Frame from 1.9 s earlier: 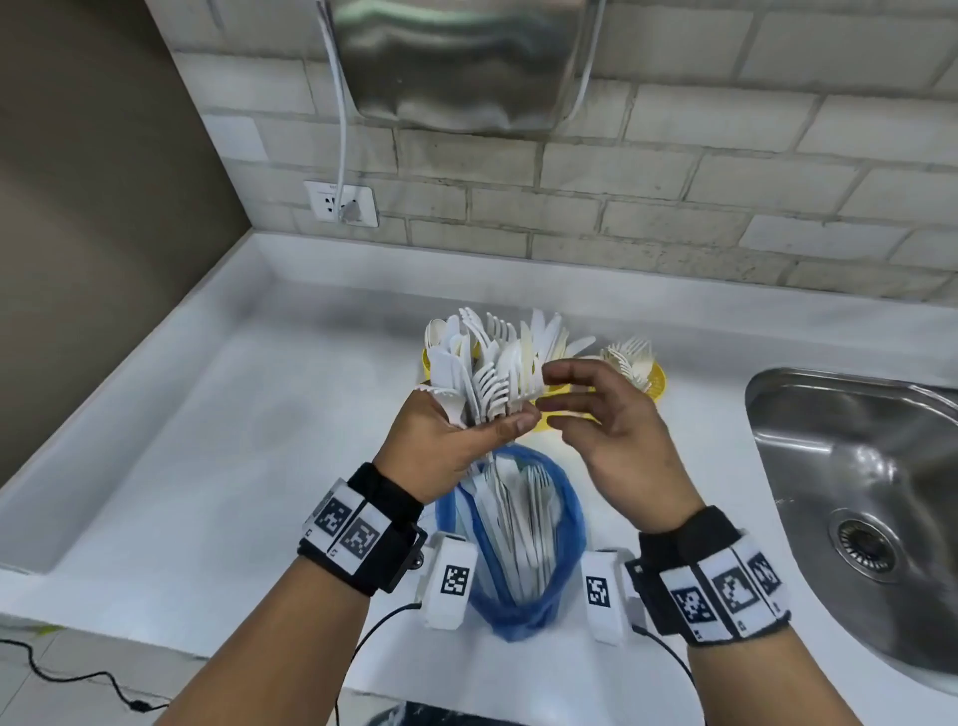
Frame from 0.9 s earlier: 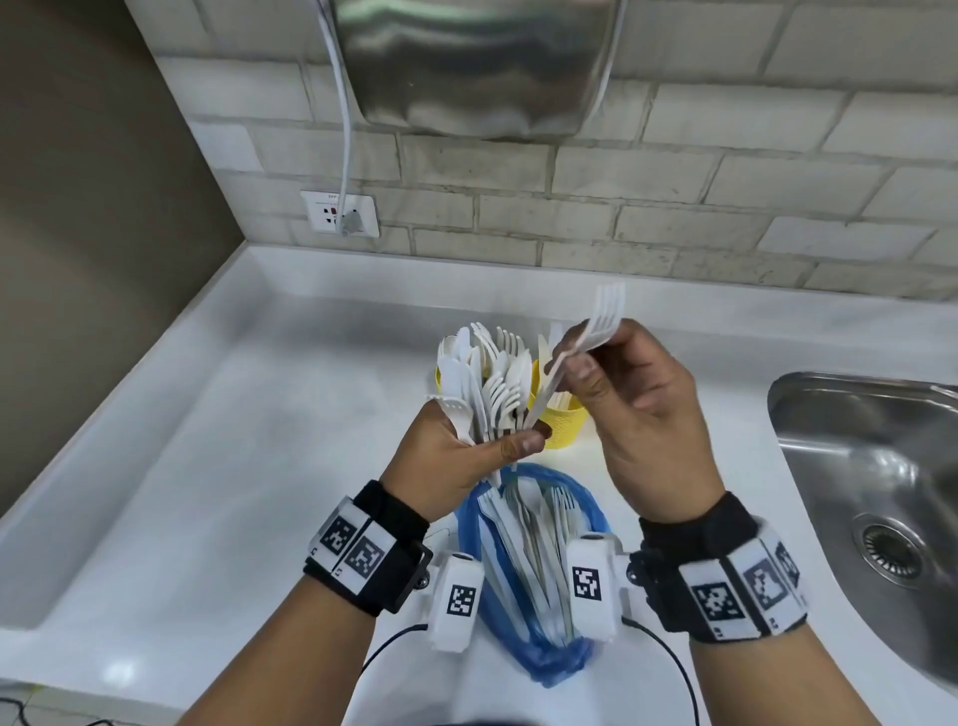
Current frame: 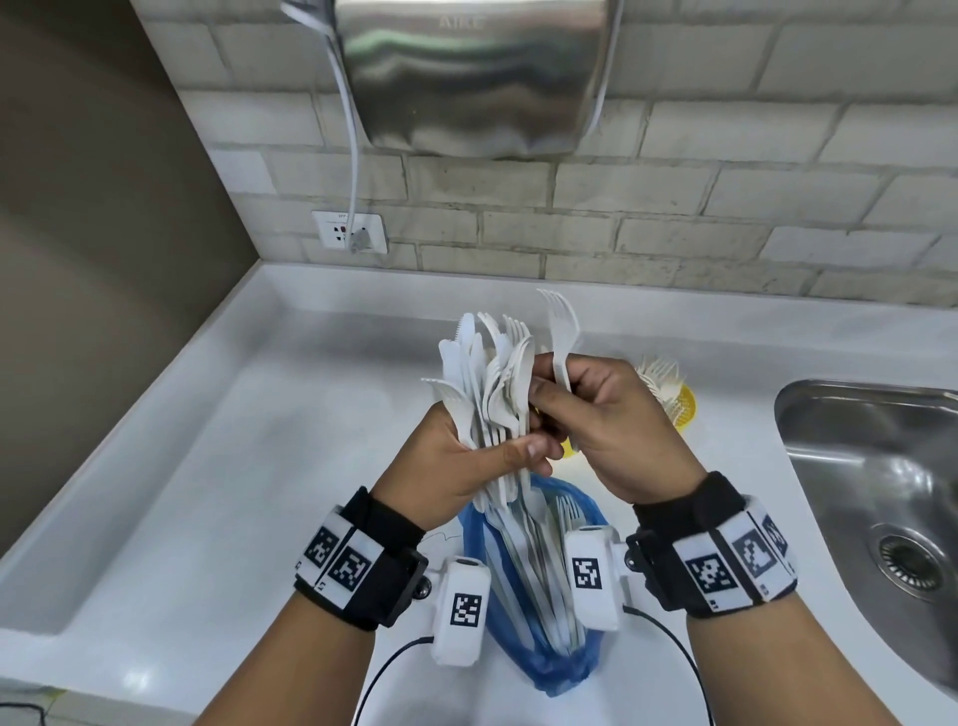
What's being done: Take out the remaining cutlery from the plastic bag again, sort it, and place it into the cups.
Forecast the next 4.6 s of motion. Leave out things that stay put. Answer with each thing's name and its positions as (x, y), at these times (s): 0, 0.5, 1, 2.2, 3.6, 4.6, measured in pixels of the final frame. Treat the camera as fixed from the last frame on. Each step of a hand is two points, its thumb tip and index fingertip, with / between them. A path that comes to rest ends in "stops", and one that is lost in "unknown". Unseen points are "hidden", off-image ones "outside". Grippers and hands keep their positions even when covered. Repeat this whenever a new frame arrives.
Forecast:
bunch of mixed white plastic cutlery: (491, 401) (504, 401) (501, 404) (510, 406) (526, 417) (531, 414)
bunch of white plastic forks: (561, 356) (608, 342) (598, 345) (634, 326) (635, 316) (650, 300)
left hand: (539, 436)/(547, 429) (552, 436)/(557, 421) (545, 442)/(544, 430) (553, 443)/(553, 431) (554, 460)/(548, 452) (550, 457)/(551, 463)
right hand: (522, 378)/(512, 396) (559, 354)/(540, 354) (555, 361)/(545, 379) (604, 319)/(568, 330) (565, 348)/(563, 358) (599, 313)/(588, 284)

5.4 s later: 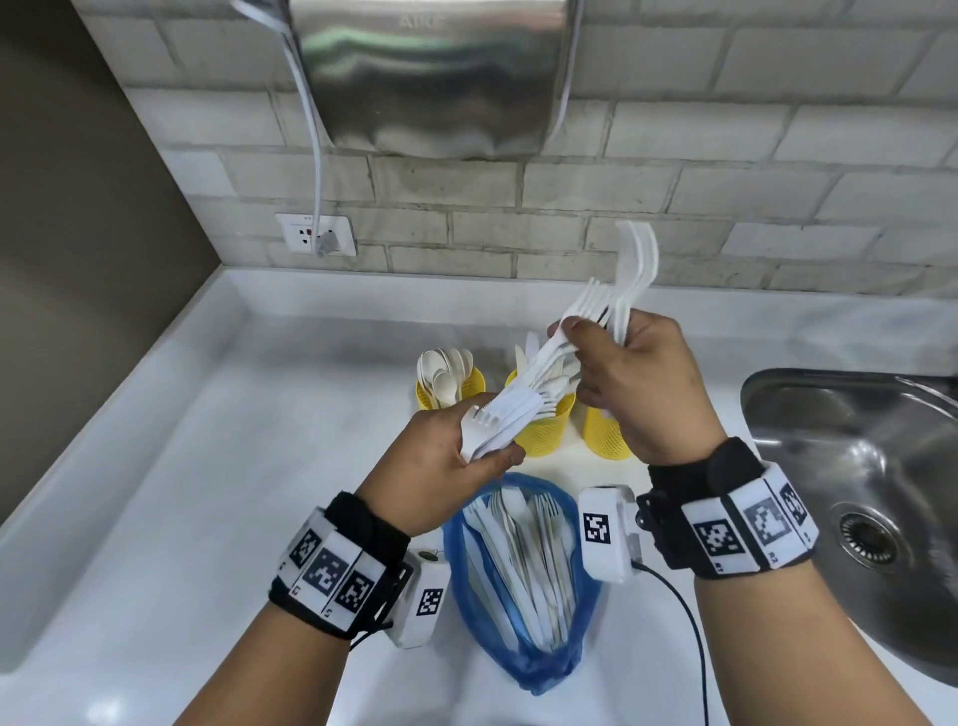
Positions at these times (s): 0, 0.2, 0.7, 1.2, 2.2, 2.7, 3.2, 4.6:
bunch of mixed white plastic cutlery: (501, 419) (482, 429) (445, 384) (454, 395) (419, 385) (450, 380) (454, 391) (440, 383)
bunch of white plastic forks: (624, 299) (666, 287) (548, 347) (544, 348) (613, 331) (551, 359) (633, 303) (602, 319)
left hand: (518, 447)/(516, 438) (507, 453)/(506, 462) (484, 409)/(477, 416) (499, 419)/(501, 420) (476, 402)/(479, 378) (486, 392)/(487, 379) (494, 414)/(487, 402) (488, 386)/(482, 404)
right hand: (570, 321)/(561, 347) (609, 297)/(589, 309) (523, 363)/(516, 388) (511, 352)/(500, 370) (579, 331)/(557, 357) (469, 373)/(481, 377) (558, 305)/(550, 328) (563, 324)/(537, 337)

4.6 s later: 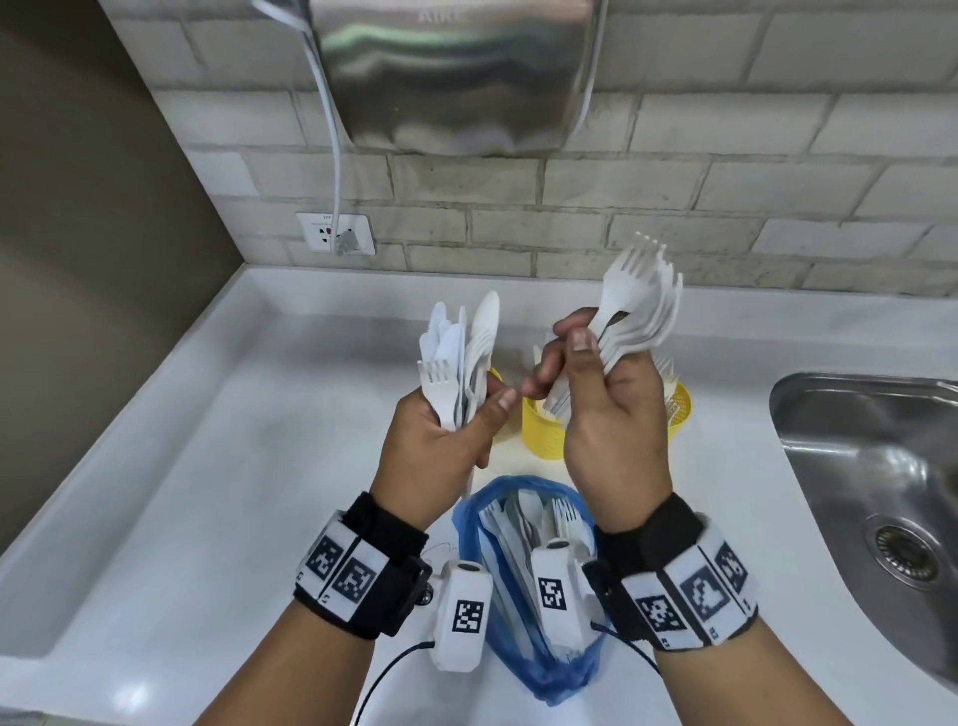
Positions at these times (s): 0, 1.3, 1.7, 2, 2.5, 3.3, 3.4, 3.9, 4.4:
bunch of mixed white plastic cutlery: (457, 386) (459, 402) (474, 397) (482, 400) (465, 384) (443, 391) (423, 397) (434, 399) (492, 405)
bunch of white plastic forks: (626, 322) (668, 314) (615, 336) (599, 331) (632, 343) (736, 329) (766, 308) (711, 321) (647, 342)
left hand: (505, 390)/(499, 409) (499, 404)/(519, 424) (519, 407)/(517, 431) (531, 415)/(526, 440) (502, 386)/(510, 380) (490, 399)/(482, 406) (475, 400)/(481, 408) (494, 407)/(488, 424) (537, 422)/(537, 443)
right hand: (585, 327)/(557, 340) (596, 311)/(582, 332) (535, 341)/(554, 365) (545, 335)/(524, 361) (563, 337)/(546, 351) (609, 300)/(624, 307) (660, 279)/(665, 292) (616, 313)/(626, 320) (599, 323)/(563, 371)

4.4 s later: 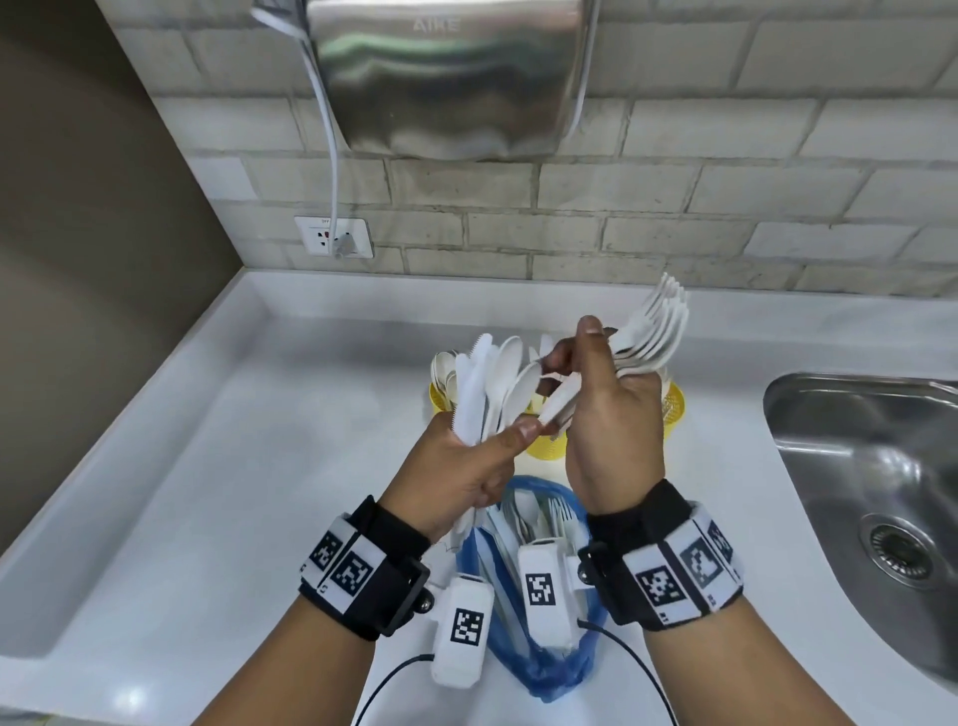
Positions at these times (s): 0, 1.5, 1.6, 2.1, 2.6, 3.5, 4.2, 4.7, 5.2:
bunch of mixed white plastic cutlery: (485, 404) (472, 393) (475, 394) (477, 395) (493, 395) (519, 409) (511, 427) (499, 424) (504, 418)
bunch of white plastic forks: (636, 341) (753, 352) (736, 359) (667, 390) (646, 403) stops
left hand: (530, 420)/(530, 440) (520, 375)/(530, 408) (524, 379)/(534, 409) (524, 388)/(534, 412) (544, 388)/(556, 416) (543, 411)/(523, 440) (533, 432)/(509, 445) (530, 433)/(499, 460) (523, 434)/(512, 445)
right hand: (589, 323)/(554, 370) (707, 347)/(704, 377) (696, 360)/(692, 389) (666, 384)/(682, 382) (650, 381)/(663, 350) (578, 373)/(552, 361) (544, 378)/(537, 386) (516, 400)/(516, 397) (540, 367)/(537, 373)

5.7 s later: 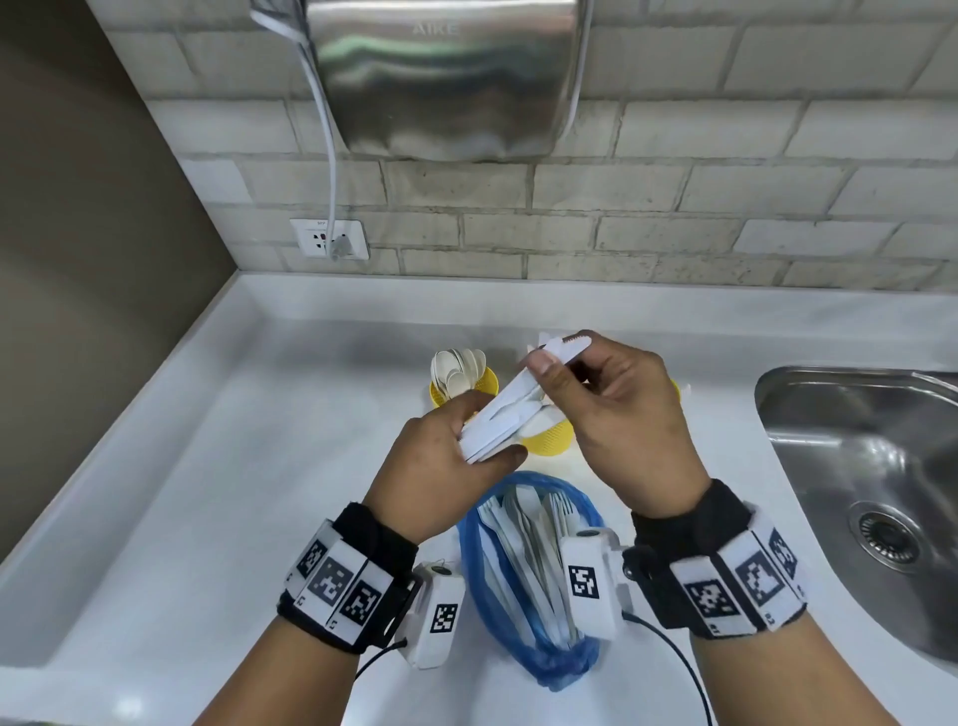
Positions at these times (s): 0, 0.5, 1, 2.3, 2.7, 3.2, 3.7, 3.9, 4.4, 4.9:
bunch of mixed white plastic cutlery: (498, 424) (513, 441) (559, 427) (599, 405) (593, 397) (589, 398) (594, 397) (559, 393) (581, 400) (533, 327)
bunch of white plastic knives: (524, 386) (627, 343) (679, 328) (681, 321) (678, 310) (708, 282) (758, 299) (800, 297) (698, 319) (636, 408)
left hand: (522, 448)/(512, 414) (525, 462)/(508, 405) (563, 436)/(568, 416) (628, 442)/(630, 424) (622, 425)/(621, 411) (618, 422)/(621, 406) (618, 412)/(615, 432) (589, 383)/(605, 427) (609, 377)/(641, 396) (568, 325)/(583, 340)
right hand: (538, 351)/(531, 367) (666, 311)/(620, 338) (645, 357)/(641, 372) (651, 351)/(638, 359) (651, 338)/(638, 346) (673, 306)/(648, 325) (752, 277)/(736, 283) (802, 268)/(790, 272) (650, 329)/(652, 364) (604, 407)/(598, 431)

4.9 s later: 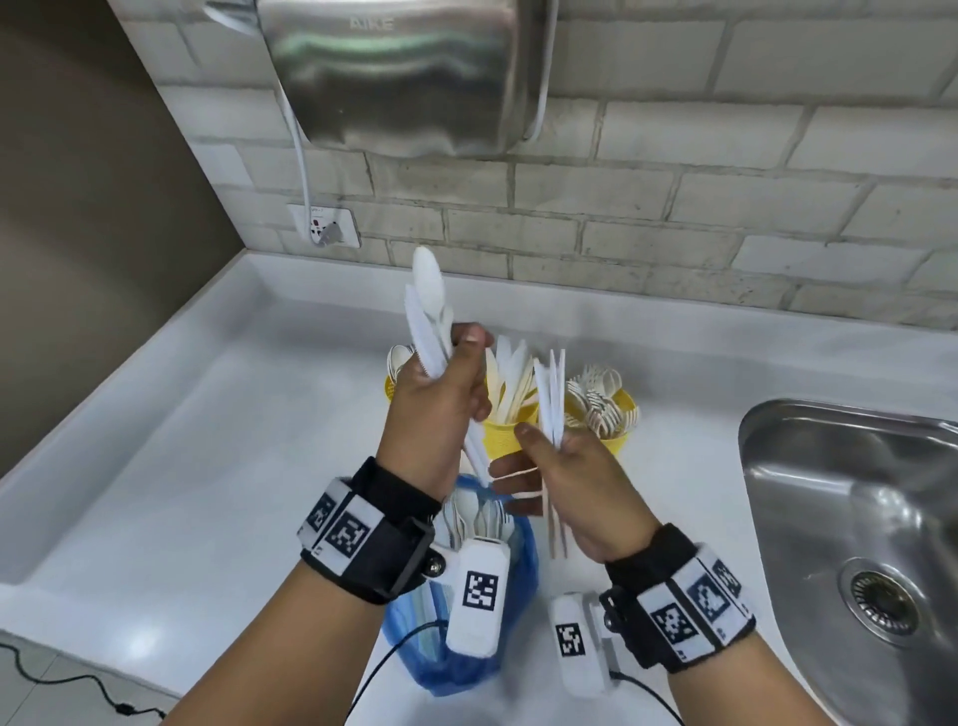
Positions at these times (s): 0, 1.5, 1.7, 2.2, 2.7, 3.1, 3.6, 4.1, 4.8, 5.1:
bunch of mixed white plastic cutlery: (436, 332) (506, 377) (510, 375) (515, 378) (515, 384) (518, 380) (521, 376) (515, 380) (530, 374) (518, 375)
bunch of white plastic knives: (552, 427) (598, 324) (602, 323) (618, 314) (626, 319) (728, 341) (649, 319) (662, 318) (649, 348) (704, 355)
left hand: (475, 334)/(487, 351) (516, 394)/(499, 393) (519, 395)/(504, 392) (527, 403)/(501, 395) (538, 407)/(503, 396) (524, 401)/(503, 406) (533, 398)/(500, 397) (527, 399)/(495, 396) (540, 396)/(513, 397) (523, 395)/(501, 398)
right hand: (520, 421)/(510, 445) (537, 345)/(543, 353) (542, 345)/(550, 326) (562, 334)/(560, 335) (563, 325)/(565, 351) (718, 313)/(686, 319) (589, 322)/(583, 343) (596, 321)/(593, 347) (617, 335)/(600, 358) (702, 317)/(672, 337)

